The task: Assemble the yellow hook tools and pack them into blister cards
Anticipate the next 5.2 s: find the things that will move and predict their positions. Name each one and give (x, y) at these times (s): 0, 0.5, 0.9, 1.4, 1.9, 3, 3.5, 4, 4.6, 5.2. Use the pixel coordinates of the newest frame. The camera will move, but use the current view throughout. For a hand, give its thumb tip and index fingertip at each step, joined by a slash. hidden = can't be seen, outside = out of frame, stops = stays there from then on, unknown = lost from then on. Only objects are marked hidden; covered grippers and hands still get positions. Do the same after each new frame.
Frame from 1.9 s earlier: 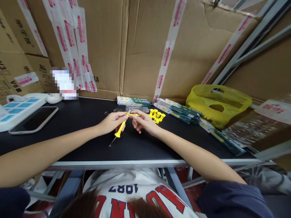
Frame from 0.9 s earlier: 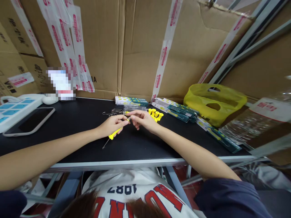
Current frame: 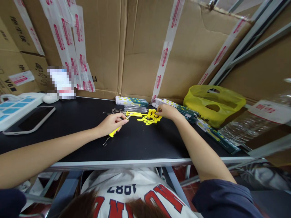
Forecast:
yellow rod with metal hook: (115, 131) (115, 130) (115, 130) (113, 131) (116, 124) (115, 124) (115, 125) (115, 127) (114, 128) (113, 131)
flat yellow slotted link: (141, 119) (141, 119) (141, 119) (141, 117) (130, 117) (131, 121) (132, 123) (133, 123) (133, 125) (130, 122)
right hand: (157, 113)/(158, 113) (148, 113)/(147, 112) (142, 120)/(141, 119) (139, 118)/(138, 118) (131, 119)/(133, 118) (130, 120)/(132, 119) (130, 120)/(131, 119) (131, 121)/(132, 123) (129, 123)/(132, 124) (128, 125)/(131, 123)

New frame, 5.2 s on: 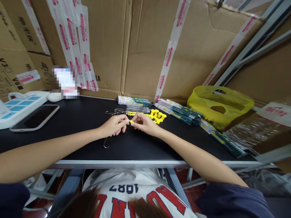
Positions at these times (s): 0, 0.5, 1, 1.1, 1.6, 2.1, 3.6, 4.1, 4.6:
yellow rod with metal hook: (115, 130) (116, 132) (117, 133) (117, 134) (116, 130) (116, 128) (114, 125) stops
flat yellow slotted link: (133, 122) (137, 122) (135, 120) (134, 120) (134, 118) (130, 113) (126, 108) (127, 110) (126, 106)
clear plastic tube: hidden hidden hidden hidden hidden (139, 110) (144, 101) (143, 103) (144, 97)
left hand: (130, 121)/(128, 125) (131, 121)/(128, 127) (133, 124)/(134, 128) (133, 124)/(133, 128) (130, 120)/(129, 123) (127, 117)/(127, 119) (124, 110)/(124, 113) (125, 112)/(125, 115) (124, 111)/(123, 114)
right hand: (130, 125)/(134, 123) (134, 122)/(138, 123) (137, 119)/(135, 120) (137, 119)/(134, 120) (161, 107)/(162, 108) (147, 112)/(146, 110) (152, 96)/(152, 95) (158, 90)/(155, 95) (156, 93)/(158, 97)

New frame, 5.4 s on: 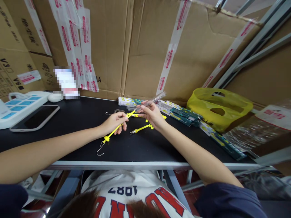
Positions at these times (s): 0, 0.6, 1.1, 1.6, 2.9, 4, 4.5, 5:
yellow rod with metal hook: (115, 130) (116, 131) (119, 128) (124, 124) (139, 112) stops
flat yellow slotted link: (131, 114) (133, 116) (137, 113) (144, 111) (159, 97) (159, 97) (157, 99) (159, 100)
clear plastic tube: (150, 102) (140, 110) (142, 109) (146, 109) (162, 95) (157, 98) (146, 107) (147, 108)
left hand: (129, 117)/(127, 121) (127, 122)/(129, 118) (128, 123)/(129, 109) (132, 121)/(131, 108) (132, 120)/(130, 123) (127, 119)/(127, 121) (127, 121)/(126, 124) (127, 121)/(126, 125)
right hand: (141, 106)/(144, 104) (134, 114)/(134, 111) (135, 114)/(134, 111) (134, 119)/(133, 113) (148, 103)/(149, 99) (145, 106)/(146, 102) (135, 115)/(136, 112) (136, 114)/(136, 113)

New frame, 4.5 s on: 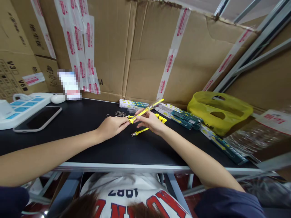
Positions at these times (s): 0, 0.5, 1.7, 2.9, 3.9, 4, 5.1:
yellow rod with metal hook: (139, 115) (139, 116) (138, 118) (131, 113) (128, 110) (131, 114) (139, 115)
flat yellow slotted link: (158, 102) (160, 103) (159, 107) (153, 98) (141, 99) (146, 106) (160, 101)
clear plastic tube: (147, 110) (148, 111) (145, 114) (137, 108) (133, 107) (136, 111) (145, 111)
yellow rod with spring: (142, 131) (142, 131) (142, 131) (140, 132) (134, 118) hidden hidden
left hand: (128, 123)/(127, 126) (128, 124)/(127, 127) (127, 125)/(125, 128) (128, 114)/(127, 119) (126, 113)/(125, 118) (129, 116)/(127, 120) (133, 123)/(131, 128)
right hand: (137, 118)/(137, 114) (137, 116)/(137, 115) (136, 121)/(133, 118) (140, 132)/(137, 128) (135, 115)/(134, 113) (133, 116)/(131, 114) (137, 118)/(135, 114)

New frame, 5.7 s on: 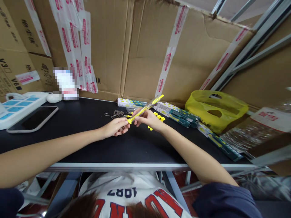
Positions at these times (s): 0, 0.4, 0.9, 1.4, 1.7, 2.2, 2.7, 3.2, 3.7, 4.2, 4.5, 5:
yellow rod with metal hook: (137, 115) (137, 115) (137, 115) (137, 116) (136, 115) (135, 117) (130, 110) (128, 110) stops
flat yellow slotted link: (158, 99) (159, 98) (158, 98) (157, 97) (158, 98) (158, 103) (150, 96) (149, 98) (150, 101) (151, 103) (150, 105) (150, 102)
clear plastic tube: (143, 110) (143, 110) (143, 110) (143, 110) (142, 110) (141, 113) (135, 106) (134, 106) stops
left hand: (131, 122)/(128, 127) (132, 124)/(130, 127) (131, 125)/(129, 129) (130, 124)/(130, 131) (131, 124)/(130, 129) (129, 120)/(127, 127) (125, 113)/(125, 120) (122, 111)/(123, 118) stops
right hand: (134, 119)/(133, 116) (134, 118)/(134, 115) (133, 118)/(134, 115) (133, 120)/(133, 116) (132, 120)/(132, 116) (130, 123)/(129, 118) (151, 117)/(148, 117) (150, 122)/(150, 121) (158, 101)/(160, 101) (157, 101)/(158, 101) (155, 103)/(155, 103) (158, 102)/(156, 101)

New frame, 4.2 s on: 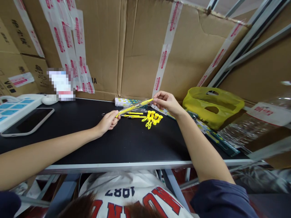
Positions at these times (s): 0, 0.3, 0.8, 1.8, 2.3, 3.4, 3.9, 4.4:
flat yellow slotted link: (147, 102) (147, 104) (147, 101) (146, 101) (147, 104) (146, 107) stops
yellow end cap with loop: (154, 99) (153, 101) (154, 98) (158, 97) (156, 100) (151, 104) stops
right hand: (153, 99)/(155, 99) (151, 102)/(152, 101) (155, 101)/(153, 100) (160, 97)/(162, 96) (157, 100)/(158, 99) (152, 101)/(155, 103) (151, 99)/(155, 106) (151, 102)/(154, 105)

